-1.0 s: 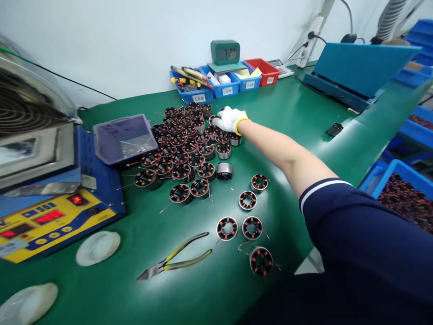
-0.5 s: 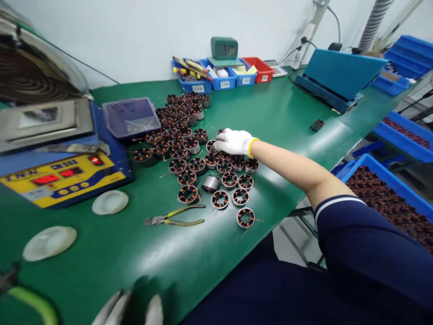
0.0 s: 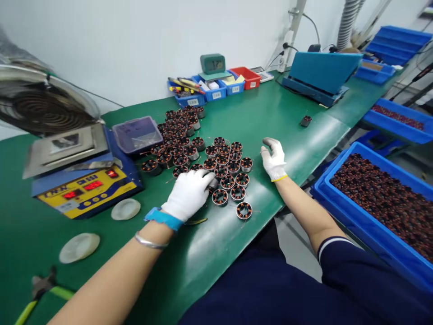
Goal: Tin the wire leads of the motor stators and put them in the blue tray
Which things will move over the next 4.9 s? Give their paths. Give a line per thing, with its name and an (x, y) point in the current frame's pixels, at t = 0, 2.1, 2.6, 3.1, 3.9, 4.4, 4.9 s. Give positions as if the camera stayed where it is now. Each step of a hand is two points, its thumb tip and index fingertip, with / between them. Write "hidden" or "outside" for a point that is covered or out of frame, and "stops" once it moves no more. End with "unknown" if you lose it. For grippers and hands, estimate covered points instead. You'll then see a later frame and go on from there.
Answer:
copper-wound motor stator: (244, 211) (244, 211) (244, 211) (244, 211) (251, 211) (157, 305) outside
bunch of motor stators: (203, 152) (211, 165) (199, 165) (201, 169) stops
right hand: (261, 148)/(259, 142) (184, 113)/(195, 111) (153, 123)/(157, 121) (162, 129)/(164, 125) (245, 226)/(248, 222) outside/(186, 324) outside

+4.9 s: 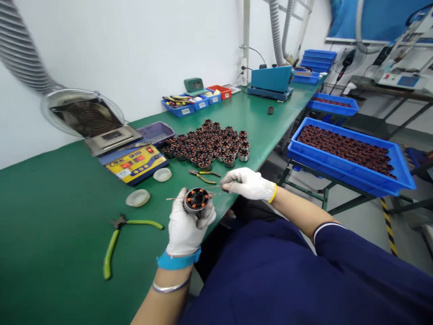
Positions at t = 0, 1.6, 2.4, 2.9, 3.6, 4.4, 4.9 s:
copper-wound motor stator: (196, 201) (177, 173) (185, 178) (189, 172) (174, 162) (158, 157) (143, 147)
left hand: (189, 187)/(208, 199) (165, 168)/(175, 176) unknown
right hand: (223, 185)/(223, 188) (167, 160)/(171, 162) (189, 179)/(172, 172) (192, 171)/(178, 166) (179, 167)/(166, 157) (161, 159)/(149, 153) (135, 142)/(135, 146)

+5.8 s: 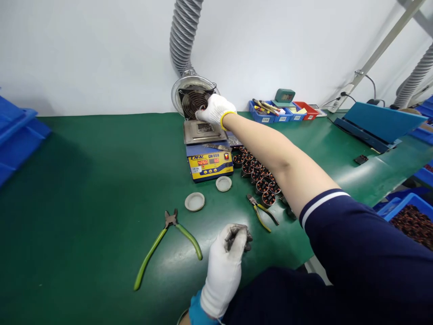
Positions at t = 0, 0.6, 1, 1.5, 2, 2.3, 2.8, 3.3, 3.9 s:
yellow-handled cutters: (260, 210) (260, 210) (260, 210) (261, 212) (251, 216) (250, 220) (268, 227) (266, 243) (264, 242)
copper-wound motor stator: (204, 110) (222, 169) (239, 222) (234, 231) (225, 250) (226, 251) (230, 260) (235, 262) (234, 262)
left hand: (244, 225)/(247, 234) (245, 225)/(232, 211) (245, 224)/(243, 215) (244, 232)/(238, 225) (240, 258)/(227, 236) (239, 260)/(228, 238) (238, 267)/(235, 240) (237, 271)/(243, 243) (237, 273)/(243, 244)

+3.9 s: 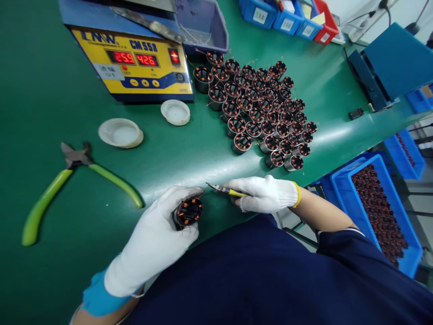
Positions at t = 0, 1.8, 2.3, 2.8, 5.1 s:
yellow-handled cutters: (230, 191) (226, 174) (231, 177) stops
copper-wound motor stator: (242, 144) (242, 144) (242, 144) (237, 151) (199, 201)
right hand: (238, 205)/(218, 190) (225, 184)/(223, 164) (243, 193)/(238, 170) (240, 155)/(229, 126) (167, 202)/(178, 194)

